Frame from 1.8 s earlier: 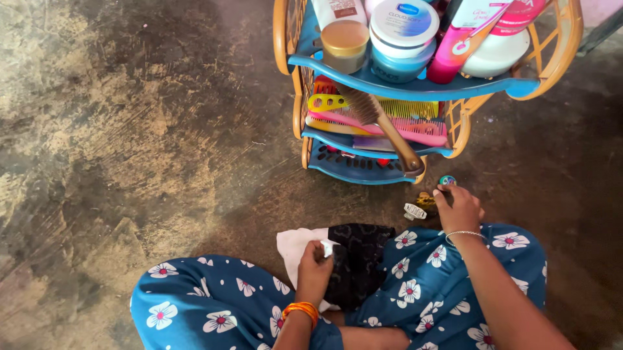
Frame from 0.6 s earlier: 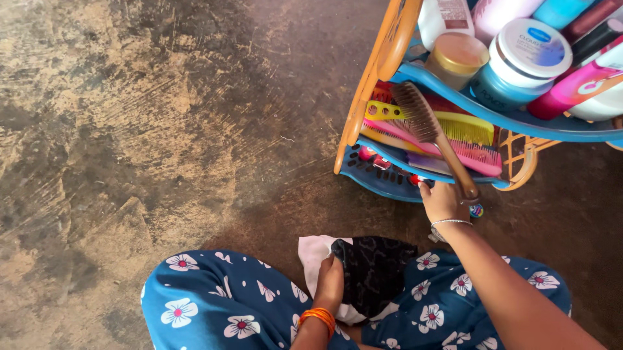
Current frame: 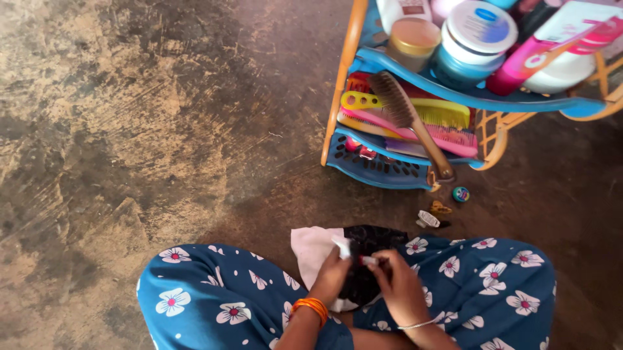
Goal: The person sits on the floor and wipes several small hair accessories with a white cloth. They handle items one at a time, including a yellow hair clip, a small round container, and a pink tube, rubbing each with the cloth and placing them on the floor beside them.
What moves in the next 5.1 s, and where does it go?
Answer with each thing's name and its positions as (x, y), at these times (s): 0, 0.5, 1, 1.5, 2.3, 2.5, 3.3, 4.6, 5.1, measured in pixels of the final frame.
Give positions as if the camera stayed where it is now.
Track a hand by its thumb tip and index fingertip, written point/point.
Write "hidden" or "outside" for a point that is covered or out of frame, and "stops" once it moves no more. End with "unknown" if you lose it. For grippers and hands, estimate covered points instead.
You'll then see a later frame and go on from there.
red nail polish bottle with white cap: (367, 261) (364, 269) (361, 277) (375, 277) hidden hidden (357, 276) (369, 276) (372, 270)
left hand: (349, 257)/(352, 247) (368, 289)/(365, 278) (347, 258)/(344, 263) (362, 274)/(364, 260) (353, 264)/(345, 255) (354, 260)/(356, 256) (345, 248)/(345, 272) (347, 261)/(346, 256) (343, 259)/(348, 254)
right hand: (373, 263)/(378, 257) (377, 265)/(379, 273) (367, 282)/(373, 276) (380, 268)/(380, 272) (359, 304)/(364, 296) (356, 305)/(364, 291) (362, 296)/(364, 271) (381, 267)/(377, 282) (369, 279)/(376, 267)

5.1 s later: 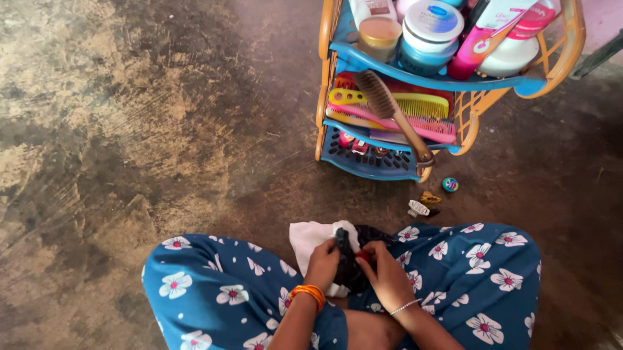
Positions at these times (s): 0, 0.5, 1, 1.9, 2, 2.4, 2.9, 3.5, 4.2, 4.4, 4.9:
red nail polish bottle with white cap: (363, 256) (360, 257) (357, 258) (369, 252) (367, 252) (369, 253) (365, 261) (366, 252) (364, 249) (368, 238) (352, 260)
left hand: (338, 248)/(343, 244) (355, 256)/(349, 247) (341, 244)/(340, 250) (352, 254)/(357, 248) (349, 250)/(356, 251) (350, 257)/(355, 250) (346, 255)/(347, 250) (348, 259)/(350, 251) (342, 253)/(348, 247) (339, 245)/(338, 235) (342, 244)/(343, 252)

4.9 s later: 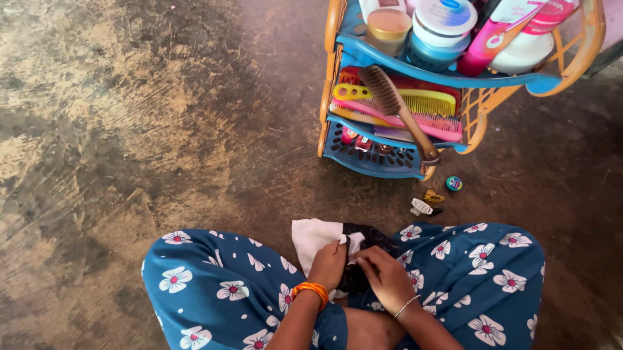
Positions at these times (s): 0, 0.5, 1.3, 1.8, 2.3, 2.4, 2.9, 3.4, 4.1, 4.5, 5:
red nail polish bottle with white cap: (354, 259) (352, 259) (349, 261) (366, 251) (367, 250) (364, 250) (365, 249) (362, 243) (417, 189) (427, 191) (427, 190)
left hand: (343, 241)/(345, 249) (358, 267)/(363, 252) (338, 237)/(341, 239) (355, 250)/(352, 247) (353, 244)/(349, 236) (351, 244)/(346, 234) (360, 257)/(349, 246) (347, 243)/(337, 250) (334, 231)/(338, 233) (332, 227)/(339, 239) (316, 223)/(331, 224)
right hand: (359, 261)/(357, 253) (365, 255)/(365, 246) (352, 270)/(357, 266) (367, 252)/(366, 250) (369, 251)/(371, 249) (367, 253)/(371, 250) (373, 254)/(375, 251) (373, 251)/(375, 244) (419, 189)/(423, 182) (431, 189)/(434, 185) (419, 192)/(429, 185)

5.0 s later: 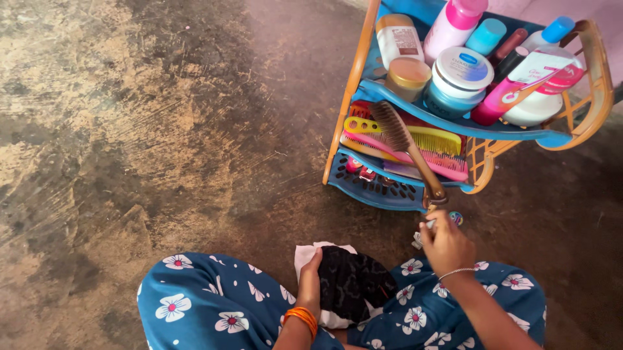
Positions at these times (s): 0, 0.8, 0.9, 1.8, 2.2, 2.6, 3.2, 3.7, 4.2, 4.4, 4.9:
black and white cloth: (346, 283) (345, 280) (345, 281) (344, 284) (340, 284) (341, 281) (331, 272) (334, 273) (336, 276) stops
dark nail polish bottle with metallic cap: (387, 181) hidden hidden (378, 275) (376, 285) (370, 284) (365, 289) (362, 291) (358, 293) (363, 291) (362, 277)
left hand: (316, 248)/(331, 249) (325, 249)/(331, 249) (325, 249)/(331, 249) (334, 256)/(337, 270) (325, 261)/(323, 263) (339, 274)/(344, 281) (353, 289)/(349, 290) (367, 291)/(362, 294) (337, 263)/(339, 276) (353, 272)/(346, 272) (347, 269)/(340, 263)
right hand: (422, 225)/(431, 218) (396, 189)/(402, 182) (393, 187)/(400, 181) (384, 274)/(383, 263) (395, 277)/(386, 277) (373, 277)/(369, 280) (369, 289)/(369, 285) (372, 276)/(367, 293) (357, 303)/(368, 295) (357, 295)/(373, 294) (362, 291)/(375, 289)

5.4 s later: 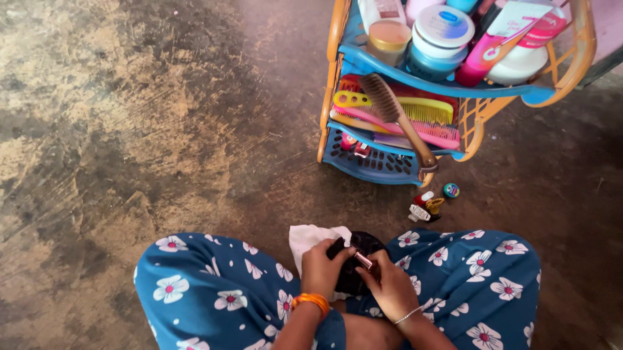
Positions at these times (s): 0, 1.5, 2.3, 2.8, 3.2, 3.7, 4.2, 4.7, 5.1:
dark nail polish bottle with metallic cap: (360, 258) (367, 266) (370, 242) (375, 244) (372, 263) (371, 263) (369, 260) (368, 257) (364, 253)
left hand: (350, 248)/(340, 244) (372, 277)/(361, 267) (361, 253)/(357, 251) (329, 245)/(336, 235) (358, 263)/(356, 257) (303, 233)/(308, 234) (352, 271)/(366, 263) (353, 267)/(355, 255) (347, 247)/(348, 257)
right hand: (360, 268)/(371, 260) (373, 261)/(373, 259) (366, 261)/(365, 254) (385, 243)/(376, 243) (376, 249)/(369, 261) (387, 242)/(374, 258) (380, 242)/(374, 249) (373, 251)/(368, 252) (365, 257)/(362, 249)

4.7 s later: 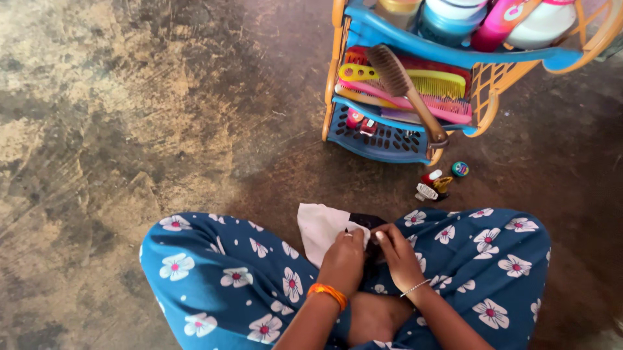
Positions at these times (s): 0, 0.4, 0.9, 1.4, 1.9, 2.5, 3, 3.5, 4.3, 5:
dark nail polish bottle with metallic cap: (374, 239) (369, 235) (360, 239) (361, 242) (360, 243) (370, 236) (363, 245) (359, 251) (360, 236) (371, 234)
left hand: (358, 249)/(361, 237) (353, 229)/(354, 240) (345, 228)/(346, 236) (345, 228)/(346, 235) (342, 227)/(344, 234) (356, 238)/(354, 239) (351, 232)/(347, 238) (340, 224)/(341, 232) (348, 231)/(354, 229) (350, 232)/(351, 225)
right hand: (379, 234)/(374, 234) (371, 240)/(368, 232) (366, 241)/(371, 242) (362, 246)/(369, 238) (360, 253)/(367, 238) (377, 230)/(371, 240) (369, 243)/(368, 240) (359, 265)/(356, 248) (365, 257)/(366, 236) (365, 245)/(376, 227)

